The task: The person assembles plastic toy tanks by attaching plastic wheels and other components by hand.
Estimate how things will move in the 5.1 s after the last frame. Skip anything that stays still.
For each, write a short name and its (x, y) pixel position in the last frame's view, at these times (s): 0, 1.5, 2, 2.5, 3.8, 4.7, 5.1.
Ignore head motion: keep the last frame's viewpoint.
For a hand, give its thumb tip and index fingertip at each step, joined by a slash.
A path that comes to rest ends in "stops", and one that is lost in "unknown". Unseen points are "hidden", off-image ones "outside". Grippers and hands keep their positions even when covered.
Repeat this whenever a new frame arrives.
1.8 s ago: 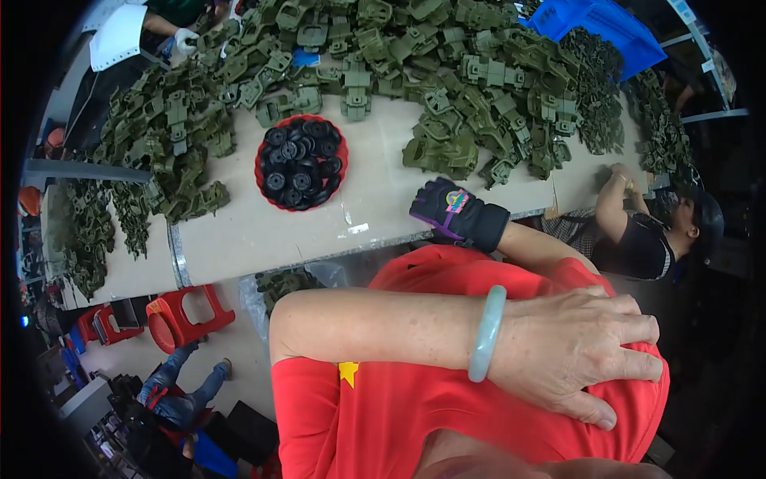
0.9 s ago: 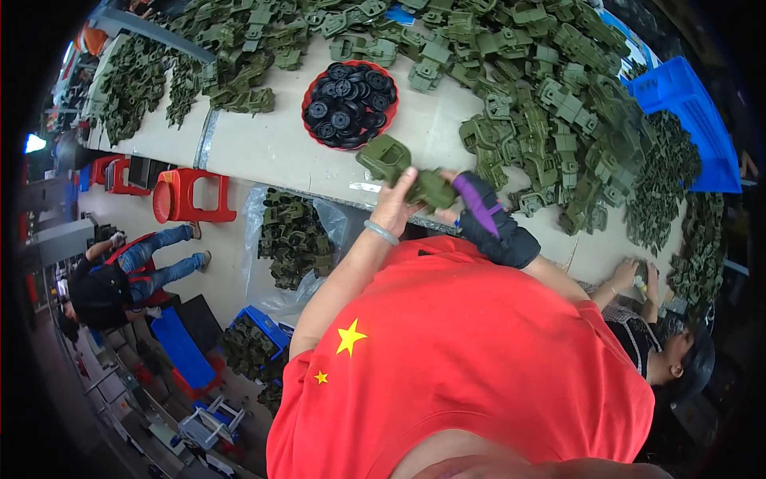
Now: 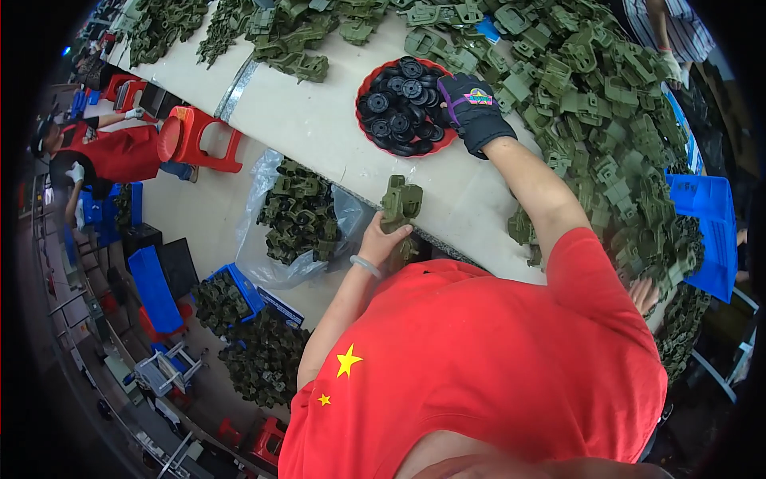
green plastic toy vehicle body: (401, 213) (452, 209) (453, 206) (455, 212) (449, 216) stops
black plastic wheel: hidden (483, 191) (466, 195) (467, 212) (468, 219) hidden hidden
left hand: (410, 227)/(394, 214) (440, 218)/(447, 191) (441, 219)/(449, 191) (438, 222)/(455, 199) (430, 217)/(444, 191) stops
right hand: (443, 107)/(444, 83) (482, 205)/(487, 179) (474, 205)/(470, 185) (475, 226)/(470, 204) (469, 228)/(472, 205) (450, 209)/(451, 199) (450, 208)/(449, 197)

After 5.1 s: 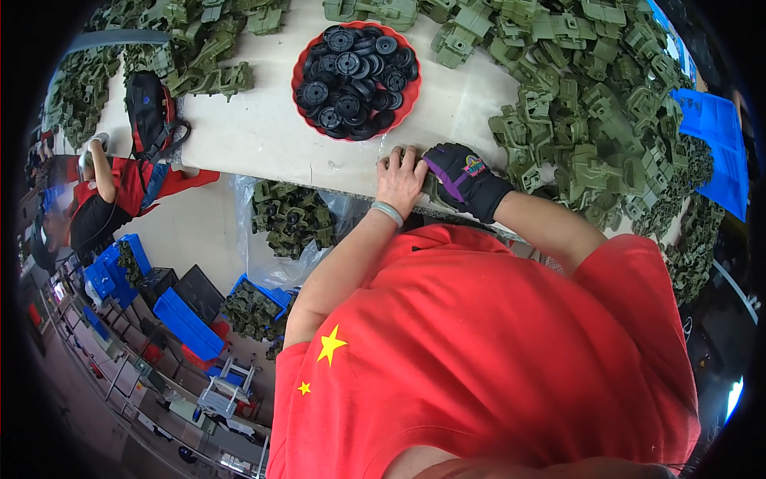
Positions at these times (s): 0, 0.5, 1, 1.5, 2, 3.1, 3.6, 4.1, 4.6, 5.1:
green plastic toy vehicle body: (429, 188) (422, 184) (416, 175) (417, 172) (423, 173) (424, 173) (425, 183) stops
black plastic wheel: hidden (448, 190) (447, 185) (447, 183) (434, 204) (436, 208) (439, 214) (432, 213) (426, 211) hidden
black plastic wheel: hidden hidden hidden (445, 144) (465, 162) (442, 155) hidden hidden hidden (431, 138)
left hand: (417, 184)/(420, 162) (415, 199)/(415, 164) (409, 198)/(397, 187) (430, 171)/(412, 165) (425, 175)/(388, 150) (438, 185)/(390, 152) (445, 195)/(413, 161) (446, 201)/(409, 166) (434, 188)/(404, 149) (402, 158)/(405, 150)
right hand: (433, 176)/(429, 165) (380, 108)/(387, 90) (367, 98)/(373, 82) (454, 144)/(454, 143) (472, 160)/(467, 156) (451, 138)/(448, 119) (403, 148)/(393, 134) (405, 151)/(393, 131) (399, 154)/(389, 134) (448, 156)/(450, 150)

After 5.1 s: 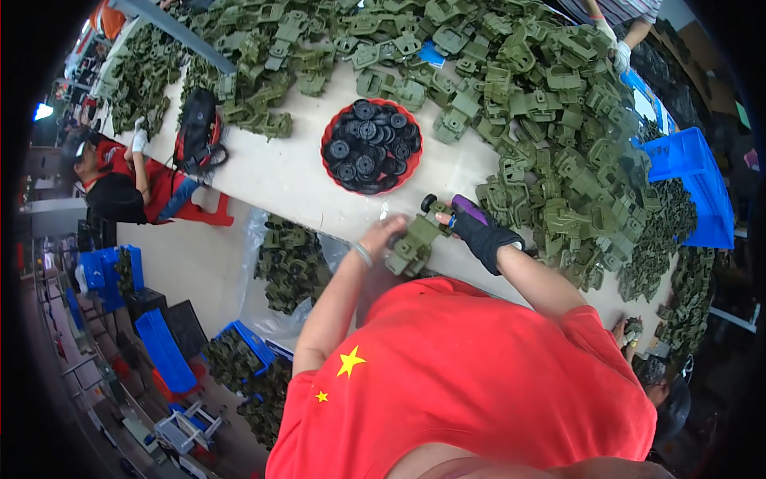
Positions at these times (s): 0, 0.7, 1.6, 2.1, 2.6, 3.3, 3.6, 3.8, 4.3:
green plastic toy vehicle body: (415, 243) (425, 217) (429, 244) (430, 243) (432, 242) (427, 244) (428, 245) (428, 248) (419, 238)
left hand: (403, 219)/(407, 216) (422, 246)/(411, 214) (414, 261)/(417, 224) (414, 257)/(419, 230) (415, 251)/(427, 213) (417, 252)/(418, 227) (417, 253)/(418, 228) (417, 252)/(418, 226) (407, 254)/(396, 216)
right hand: (440, 214)/(443, 214) (413, 131)/(404, 122) (458, 247)/(445, 225) (455, 247)/(450, 226) (452, 250)/(454, 228) (438, 232)/(436, 217) (440, 228)/(440, 215) (437, 232)/(432, 221) (390, 158)/(388, 139)

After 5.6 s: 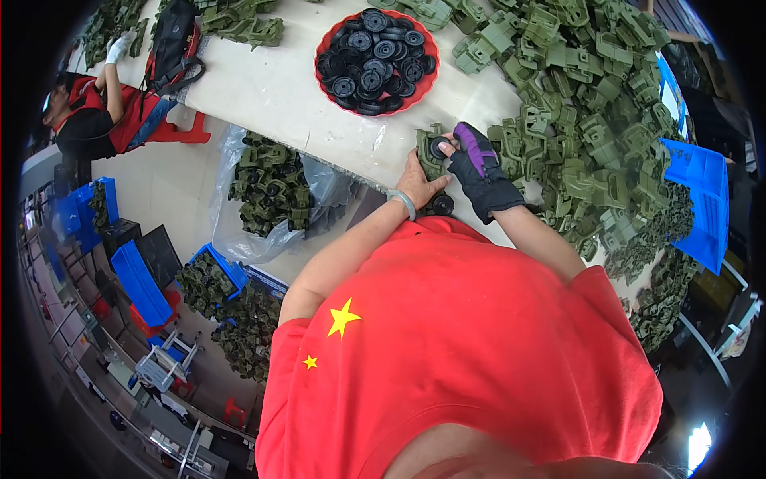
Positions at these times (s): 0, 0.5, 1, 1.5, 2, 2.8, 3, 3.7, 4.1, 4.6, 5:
green plastic toy vehicle body: (431, 165) (431, 166) (432, 177) (433, 188) (434, 198) (430, 198) (417, 174) (294, 209) (272, 184) hidden hidden
black plastic wheel: (442, 205) (442, 205) (443, 207) (444, 208) (445, 209) (441, 209) (424, 208) (267, 197) hidden hidden hidden
black plastic wheel: (439, 147) (437, 150) (452, 131) (447, 151) (440, 150) (431, 149) (428, 149) (303, 197) hidden hidden hidden
right hand: (443, 144)/(447, 140) (442, 145)/(444, 136) (457, 124)/(459, 121) (447, 147)/(454, 142) (412, 160)/(398, 151) (403, 136)/(406, 123) (424, 90)/(426, 97) (433, 171)/(432, 169) (443, 184)/(444, 182) (509, 139)/(510, 115) (542, 118)/(539, 86)

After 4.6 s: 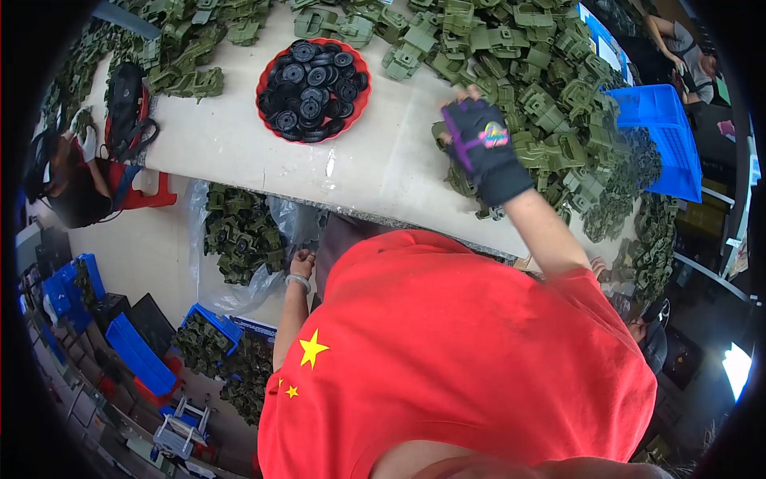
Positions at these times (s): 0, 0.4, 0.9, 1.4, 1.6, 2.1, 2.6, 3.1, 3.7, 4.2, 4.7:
green plastic toy vehicle body: hidden (470, 118) (384, 162) (344, 176) (341, 175) (351, 170) (352, 177) (372, 185) (375, 187) stops
black plastic wheel: hidden hidden hidden hidden hidden (376, 127) (386, 161) (397, 144) (393, 173) (390, 174) hidden
left hand: (314, 253)/(308, 252) (324, 229)/(317, 220) (385, 180)/(363, 151) (352, 206)/(332, 180) (349, 204)/(328, 178) (346, 199)/(336, 168) (351, 201)/(332, 169) (353, 192)/(358, 172) (358, 194)/(361, 177) (359, 190)/(362, 176) (364, 189)/(364, 178)
right hand: (451, 132)/(446, 108) (478, 104)/(467, 74) (397, 153)/(396, 118) (347, 103)/(345, 78) (344, 101)/(341, 81) (384, 120)/(380, 116) (393, 169)/(390, 158) (404, 158)/(398, 132) (405, 181)/(389, 166) (387, 175)/(378, 154) (383, 160)/(377, 150)

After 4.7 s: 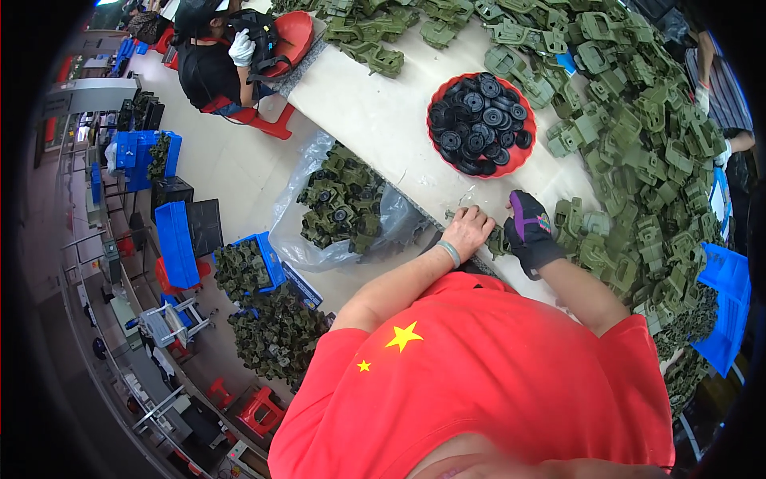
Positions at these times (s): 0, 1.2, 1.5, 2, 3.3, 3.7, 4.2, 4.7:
green plastic toy vehicle body: (494, 238) (489, 238) (487, 235) (488, 230) (484, 227) (487, 242) (487, 248) (483, 250)
black plastic wheel: hidden hidden hidden (522, 180) (505, 211) hidden hidden hidden
left hand: (484, 231)/(489, 222) (476, 242)/(484, 222) (469, 243)/(481, 217) (474, 218)/(498, 209) (495, 253)/(470, 202) (498, 258)/(478, 205) (491, 268)/(484, 214) (484, 269)/(484, 225)
right hand: (513, 217)/(512, 205) (493, 197)/(496, 181) (469, 171)/(470, 151) (528, 185)/(532, 182) (514, 196)/(516, 184) (479, 211)/(472, 200) (491, 211)/(492, 198) (491, 202)/(497, 195)

